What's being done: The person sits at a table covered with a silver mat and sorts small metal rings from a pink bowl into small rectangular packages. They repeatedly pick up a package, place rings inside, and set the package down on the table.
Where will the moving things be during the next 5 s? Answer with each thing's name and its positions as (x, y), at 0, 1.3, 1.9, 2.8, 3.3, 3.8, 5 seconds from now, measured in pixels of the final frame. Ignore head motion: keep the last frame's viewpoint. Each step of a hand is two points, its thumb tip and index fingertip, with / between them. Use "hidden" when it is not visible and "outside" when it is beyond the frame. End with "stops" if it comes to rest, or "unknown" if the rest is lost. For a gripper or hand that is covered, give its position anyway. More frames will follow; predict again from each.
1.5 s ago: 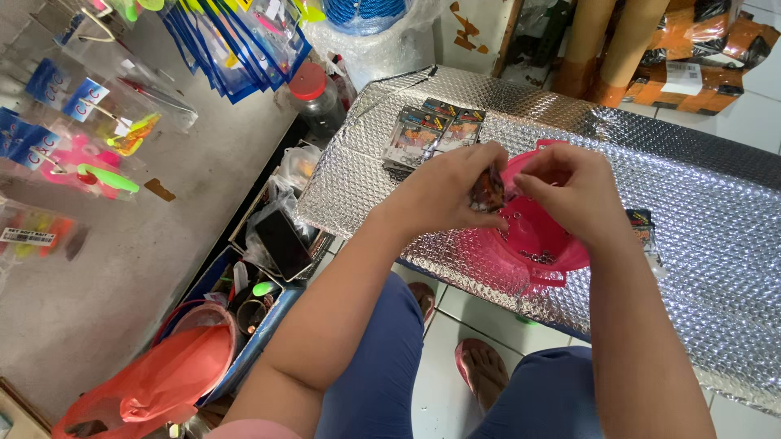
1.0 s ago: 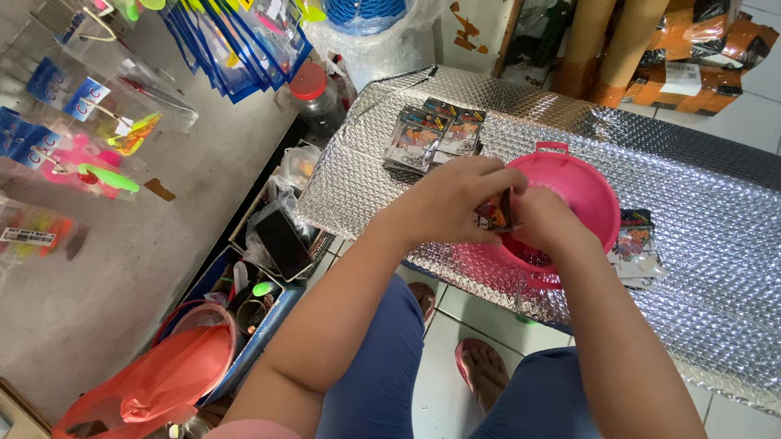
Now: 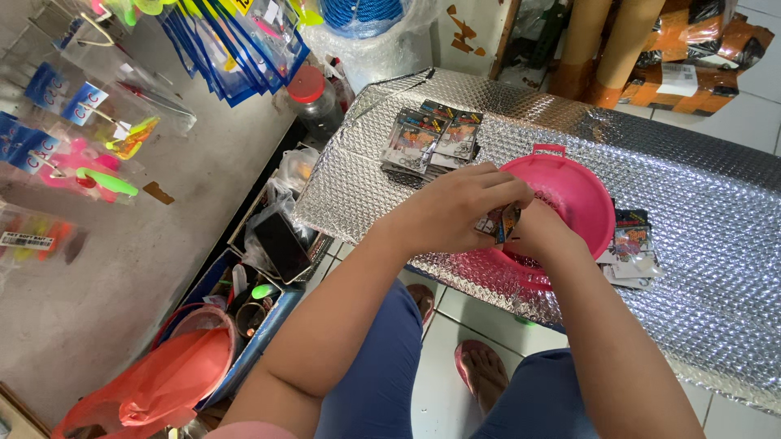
small printed plastic package: (499, 223) (464, 168) (441, 174) (450, 169) (453, 171) (459, 176) (459, 175)
left hand: (498, 245)/(527, 205) (480, 210)/(487, 127) (466, 200)/(463, 156) (471, 204)/(463, 154) (471, 207)/(466, 157) (475, 214)/(474, 160) (476, 214)/(474, 159)
right hand: (476, 221)/(488, 209) (475, 179)/(478, 168) (451, 170)/(455, 154) (505, 228)/(502, 218) (510, 224)/(508, 212) (482, 175)/(483, 160) (512, 199)/(504, 186)

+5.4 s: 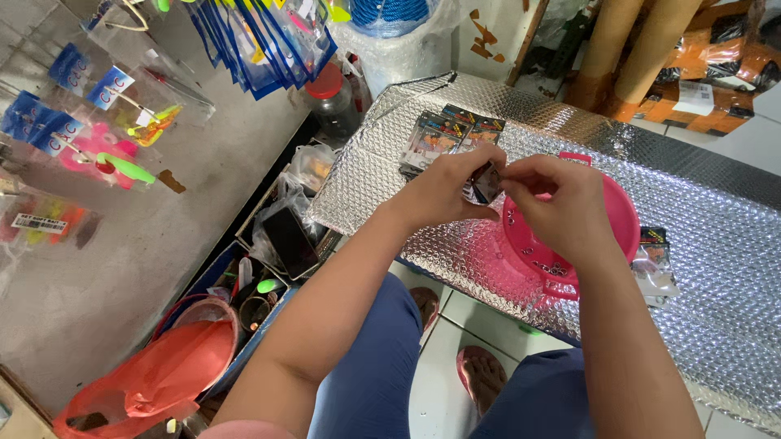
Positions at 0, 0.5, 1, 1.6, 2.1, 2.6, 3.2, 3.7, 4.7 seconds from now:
right hand: (511, 186)/(504, 172) (533, 230)/(521, 219) (522, 241)/(517, 228) (525, 229)/(523, 221) (522, 183)/(517, 170) (541, 172)/(540, 161) (520, 241)/(519, 229) (540, 210)/(534, 203) (529, 243)/(520, 223)

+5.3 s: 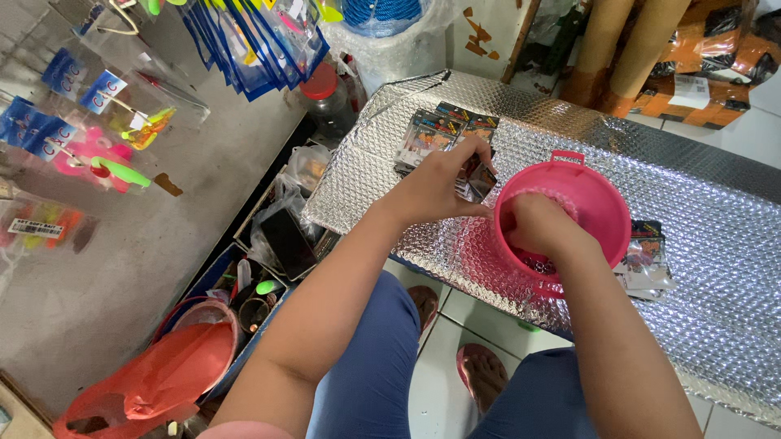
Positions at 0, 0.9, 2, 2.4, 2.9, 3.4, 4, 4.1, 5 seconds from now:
small printed plastic package: (476, 179) (475, 179) (474, 182) (473, 184) (477, 182) (477, 182) (479, 183) (478, 183) (509, 175)
left hand: (491, 219)/(489, 163) (491, 218)/(489, 163) (493, 217)/(488, 170) (489, 218)/(488, 170) (491, 221)/(487, 166) (493, 220)/(490, 166) (490, 221)/(488, 167) (490, 222)/(488, 167) (522, 216)/(508, 135)
right hand: (514, 245)/(509, 233) (515, 245)/(510, 241) (490, 182)/(486, 176) (490, 189)/(481, 183) (526, 222)/(526, 213) (515, 245)/(510, 243) (513, 239)/(510, 243) (517, 243)/(514, 242) (506, 180)/(518, 148)

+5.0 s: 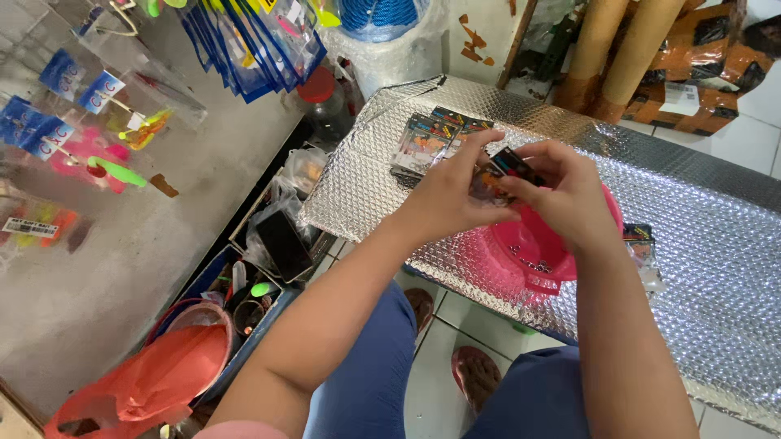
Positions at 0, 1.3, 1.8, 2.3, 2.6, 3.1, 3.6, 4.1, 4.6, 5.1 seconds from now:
small printed plastic package: (503, 178) (516, 180) (518, 185) (511, 200) (510, 203) (510, 203) (520, 207) (525, 203) (518, 202) (516, 204)
left hand: (515, 219)/(502, 139) (492, 210)/(502, 173) (474, 202)/(502, 172) (476, 211)/(503, 179) (478, 223)/(504, 182) (477, 222)/(504, 184) (481, 237)/(504, 190) (474, 211)/(509, 187) (481, 218)/(505, 190) (480, 221)/(503, 187)
right hand: (500, 184)/(511, 152) (529, 176)/(542, 148) (527, 179)/(539, 151) (520, 188)/(527, 164) (517, 193)/(526, 166) (517, 195)/(524, 168) (522, 192)/(524, 173) (530, 188)/(535, 168) (522, 190)/(527, 164) (522, 191)/(524, 170)

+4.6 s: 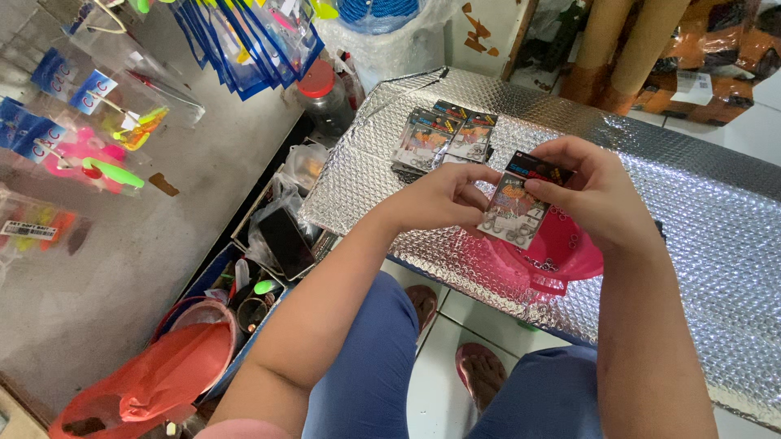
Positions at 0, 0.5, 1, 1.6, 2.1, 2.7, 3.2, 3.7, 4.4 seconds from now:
small printed plastic package: (522, 200) (520, 202) (522, 202) (520, 198) (516, 196) (505, 188) (513, 170) (423, 126) (428, 137)
left hand: (484, 217)/(509, 187) (483, 220)/(507, 185) (484, 217)/(511, 187) (482, 217)/(499, 184) (501, 211)/(489, 208) (499, 187)/(495, 183) (494, 193)/(483, 152) (417, 136)/(405, 125) (430, 138)/(417, 118)
right hand: (527, 187)/(532, 160) (527, 189)/(528, 167) (525, 193)/(531, 167) (527, 194)/(539, 167) (535, 181)/(531, 171) (522, 184)/(512, 181) (519, 170)/(524, 157) (539, 160)/(555, 148) (546, 171)/(555, 158)

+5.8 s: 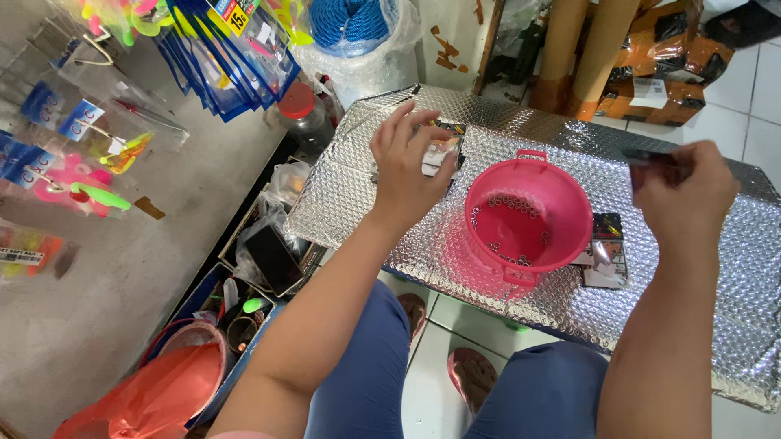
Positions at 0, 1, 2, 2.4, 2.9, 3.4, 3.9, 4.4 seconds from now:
small printed plastic package: (655, 168) (484, 176) (473, 180) (468, 188) (452, 198) (455, 204) (462, 213) (453, 195)
left hand: (451, 153)/(449, 140) (494, 197)/(488, 138) (502, 205)/(489, 128) (498, 207)/(500, 152) (487, 215)/(469, 177) (488, 217)/(477, 181) (496, 225)/(487, 190) (479, 215)/(477, 173)
right hand: (641, 169)/(667, 162) (512, 171)/(522, 143) (492, 177)/(512, 159) (504, 178)/(507, 162) (482, 215)/(481, 201) (472, 222)/(478, 210) (457, 223)/(457, 213) (486, 229)/(485, 223)

